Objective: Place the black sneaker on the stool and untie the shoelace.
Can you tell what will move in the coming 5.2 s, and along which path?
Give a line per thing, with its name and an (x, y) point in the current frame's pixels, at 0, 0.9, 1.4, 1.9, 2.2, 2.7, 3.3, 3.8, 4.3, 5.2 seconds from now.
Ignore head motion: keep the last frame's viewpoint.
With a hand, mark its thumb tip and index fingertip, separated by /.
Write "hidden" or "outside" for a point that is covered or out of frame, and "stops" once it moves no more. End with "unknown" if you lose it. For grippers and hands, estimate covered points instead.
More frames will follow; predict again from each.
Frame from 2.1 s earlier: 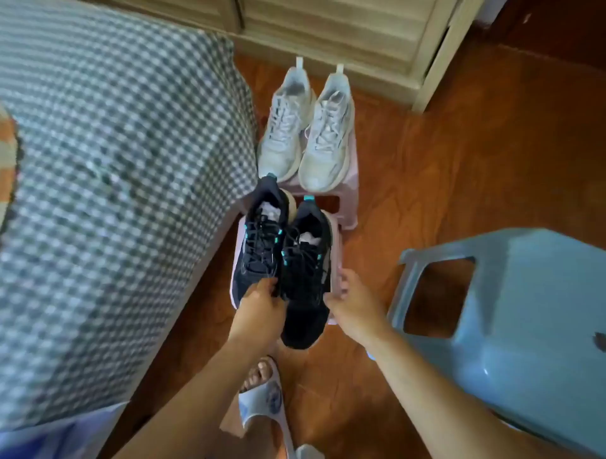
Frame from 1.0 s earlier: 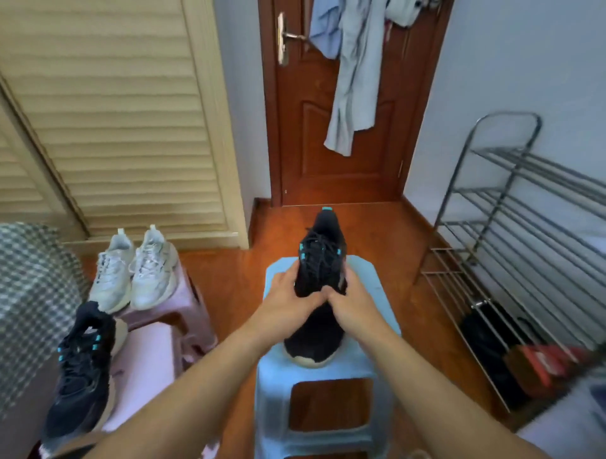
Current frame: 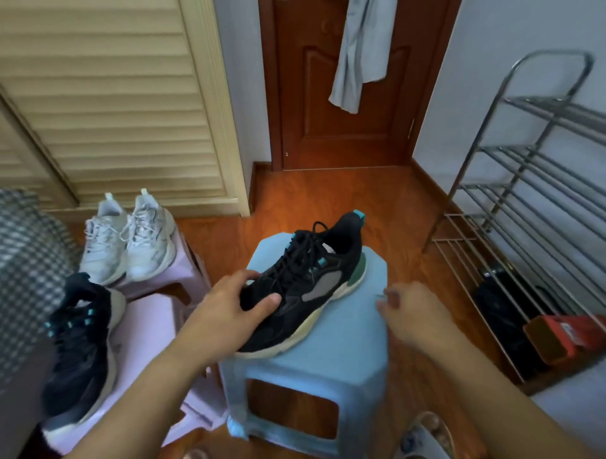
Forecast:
black sneaker: (301, 287) (303, 295) (300, 296) (308, 310) (309, 306) (305, 307) (305, 307) (312, 313) (316, 292) (317, 300)
black shoelace: (298, 256) (321, 231) (305, 253) (344, 219) (315, 247) (303, 238) (309, 270) (294, 272) (337, 266) (304, 281)
left hand: (280, 294)/(264, 276) (312, 308)/(281, 234) (305, 290)/(285, 240) (320, 300)/(295, 237) (308, 245)/(307, 239) (282, 229)/(269, 244) (218, 253)/(205, 298) (304, 296)/(293, 249) (292, 284)/(283, 242) (284, 283)/(289, 278)
right hand: (377, 300)/(382, 287) (384, 209)/(381, 210) (329, 229)/(334, 247) (438, 168)/(432, 159) (336, 235)/(340, 226) (331, 240)/(330, 240) (394, 256)/(404, 249) (299, 271)/(302, 269) (393, 277)/(386, 285) (305, 259)/(298, 253)

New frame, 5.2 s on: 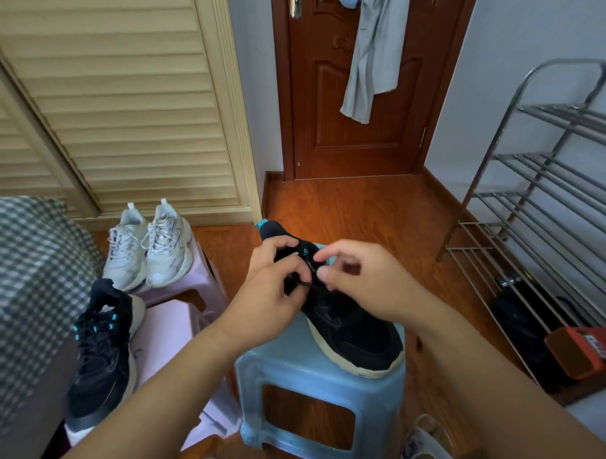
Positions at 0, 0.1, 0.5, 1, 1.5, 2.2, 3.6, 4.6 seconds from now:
black sneaker: (333, 308) (331, 304) (330, 301) (324, 304) (323, 298) (319, 299) (317, 296) (307, 304)
black shoelace: (322, 289) (324, 288) (321, 284) (320, 290) (349, 276) (323, 292) (312, 270) (299, 257)
left hand: (303, 290)/(307, 285) (285, 308)/(292, 312) (198, 321)/(221, 325) (282, 282)/(288, 265) (275, 279)/(280, 272) (269, 283)/(271, 256) (285, 283)/(280, 253) (279, 278)/(281, 252)
right hand: (323, 267)/(316, 261) (345, 254)/(332, 261) (366, 255)/(352, 254) (319, 275)/(318, 276) (387, 298)/(395, 298) (343, 271)/(339, 265) (322, 239)/(310, 243) (277, 296)/(286, 307)

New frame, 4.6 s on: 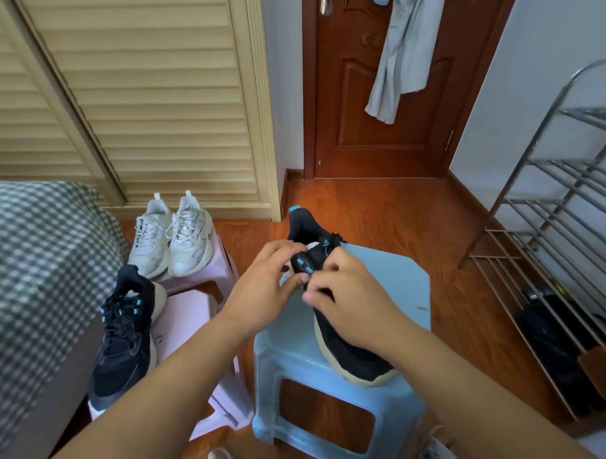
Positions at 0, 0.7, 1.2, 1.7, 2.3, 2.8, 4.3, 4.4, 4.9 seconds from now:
black sneaker: (331, 303) (343, 286) (341, 284) (327, 276) (325, 276) (324, 287) (324, 307) stops
black shoelace: (327, 254) (341, 267) (347, 312) (334, 286) (333, 263) (335, 294) (323, 295) (334, 293) (335, 293)
left hand: (305, 274)/(308, 248) (317, 280)/(303, 269) (314, 278)/(302, 271) (313, 281)/(305, 272) (309, 278)/(302, 270) (300, 277)/(298, 268) (294, 258)/(299, 257) stops
right hand: (303, 292)/(312, 303) (387, 275)/(388, 287) (365, 357)/(371, 363) (323, 282)/(335, 291) (319, 292)/(330, 302) (347, 269)/(344, 274) (341, 283)/(344, 277) (368, 305)/(361, 301) (368, 286)/(366, 292)

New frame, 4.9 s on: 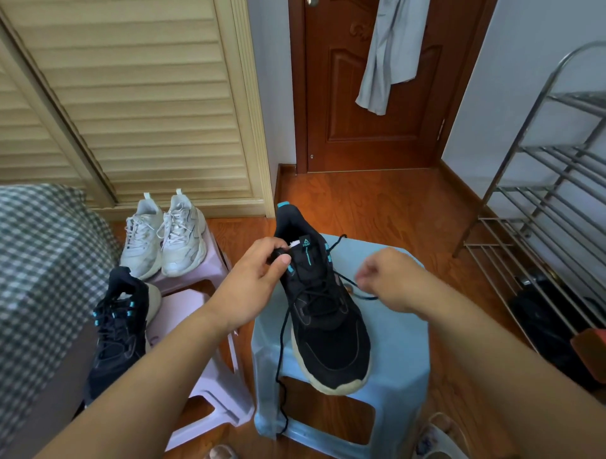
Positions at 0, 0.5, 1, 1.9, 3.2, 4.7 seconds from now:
black sneaker: (320, 301) (320, 302) (320, 301) (318, 302) (325, 303) (333, 299)
black shoelace: (329, 287) (322, 286) (318, 288) (316, 300) (328, 291) (332, 286)
left hand: (287, 255)/(293, 252) (287, 254)/(293, 252) (287, 255)/(293, 253) (287, 256)/(291, 250) (309, 282)/(289, 270) (286, 290)/(307, 284)
right hand: (362, 279)/(360, 284) (333, 268)/(334, 277) (336, 270)/(329, 271) (319, 293)/(312, 290) (347, 270)/(345, 265) (351, 276)/(363, 281)

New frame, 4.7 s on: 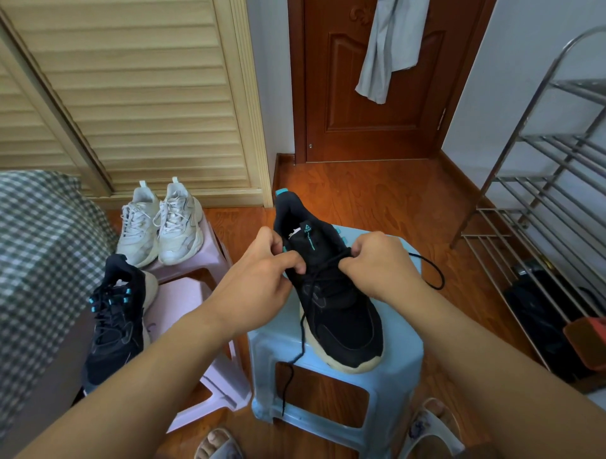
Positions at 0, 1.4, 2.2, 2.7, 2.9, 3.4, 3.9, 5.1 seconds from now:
black shoelace: (327, 273) (328, 272) (333, 273) (335, 274) (331, 275) (332, 276) (348, 268) (348, 268)
left hand: (280, 276)/(302, 271) (304, 266)/(297, 270) (308, 272)/(301, 275) (303, 275)/(298, 276) (304, 274)/(299, 275) (303, 276)/(299, 275) (296, 280)/(303, 271) (309, 274)/(306, 262)
right hand: (346, 263)/(358, 268) (357, 226)/(355, 226) (348, 258)/(353, 273) (387, 243)/(384, 255) (346, 263)/(348, 268) (336, 264)/(340, 268) (382, 229)/(374, 221) (359, 283)/(365, 272)

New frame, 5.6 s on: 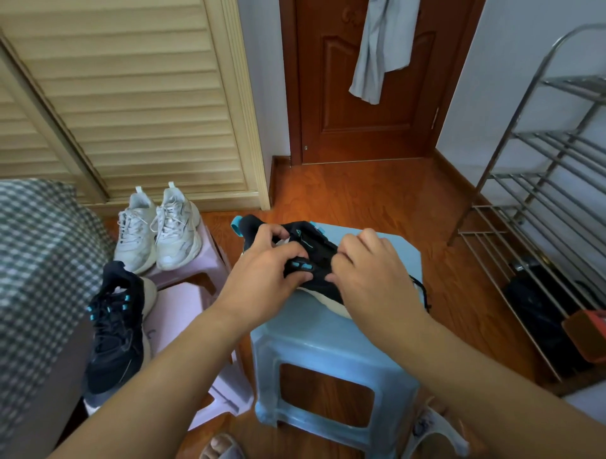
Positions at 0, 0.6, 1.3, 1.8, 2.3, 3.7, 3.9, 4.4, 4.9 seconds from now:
black sneaker: (319, 267) (315, 265) (327, 263) (314, 283) (314, 284) (315, 278) (317, 280) (321, 281) (315, 273)
black shoelace: (329, 265) (325, 262) (337, 343) (314, 288) (314, 287) (314, 287) (366, 291) (373, 275) (410, 260)
left hand: (305, 273)/(304, 257) (303, 272)/(298, 255) (303, 270)/(298, 254) (265, 270)/(280, 256) (273, 283)/(290, 266) (288, 284)/(299, 273) (287, 285)/(297, 275) (291, 282)/(300, 271) (289, 278)/(298, 267)
right hand: (330, 269)/(344, 271) (327, 275)/(339, 273) (312, 315)/(329, 323) (345, 273)/(333, 267) (338, 250)/(340, 250) (339, 294)/(336, 264) (349, 269)/(340, 253) (390, 259)/(392, 271) (479, 234)/(488, 252)

